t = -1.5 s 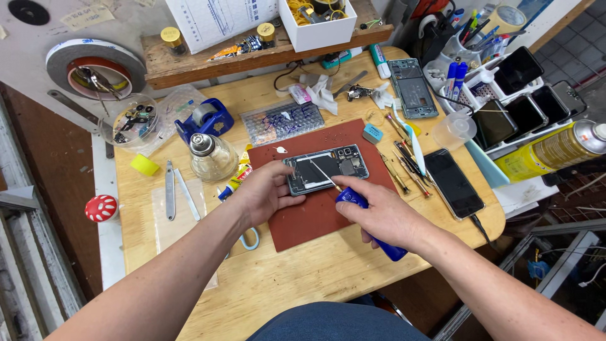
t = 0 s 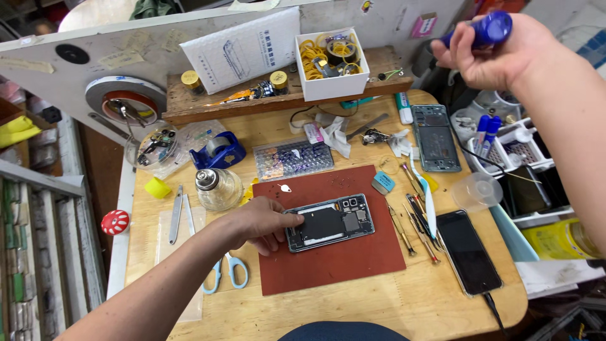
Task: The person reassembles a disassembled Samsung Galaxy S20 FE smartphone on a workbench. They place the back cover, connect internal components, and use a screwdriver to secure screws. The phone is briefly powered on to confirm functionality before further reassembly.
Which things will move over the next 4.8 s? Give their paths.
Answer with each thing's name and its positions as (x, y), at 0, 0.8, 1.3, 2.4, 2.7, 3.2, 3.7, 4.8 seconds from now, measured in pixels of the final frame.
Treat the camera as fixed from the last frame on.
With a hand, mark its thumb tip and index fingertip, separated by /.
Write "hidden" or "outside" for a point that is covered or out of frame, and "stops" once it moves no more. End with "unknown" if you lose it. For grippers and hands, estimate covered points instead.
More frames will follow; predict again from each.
Samsung smartphone with exposed back: (329, 223) (332, 218) (335, 211) (355, 221) (360, 222) (358, 214) (330, 218) (339, 218)
blue electric screwdriver: (478, 33) (452, 29) (425, 46) stops
left hand: (303, 220)/(288, 232) (301, 214)/(296, 216) (309, 210)/(304, 206) (321, 171)/(321, 153) (325, 167)/(333, 165) (320, 160)/(329, 157) (323, 213)/(336, 208) (331, 244)/(321, 212)
right hand: (474, 23)/(447, 41) (457, 15)/(428, 49) (422, 157)/(405, 171) (384, 205)/(333, 201) (388, 210)/(338, 204) (387, 205)/(338, 198) (343, 226)/(349, 209) (355, 235)/(371, 212)

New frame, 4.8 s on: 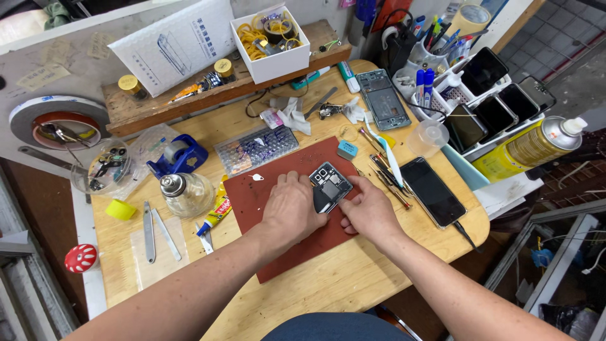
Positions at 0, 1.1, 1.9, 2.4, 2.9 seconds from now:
Samsung smartphone with exposed back: (322, 190) (325, 146) (326, 179) (323, 178) (327, 176)
left hand: (320, 216)/(304, 189) (299, 175)/(315, 174) (304, 208)/(317, 207) (306, 201)/(313, 207) (312, 205)/(321, 204)
right hand: (340, 202)/(349, 178) (334, 188)/(325, 180) (333, 214)/(327, 209) (331, 213)/(325, 206) (332, 204)/(328, 205)

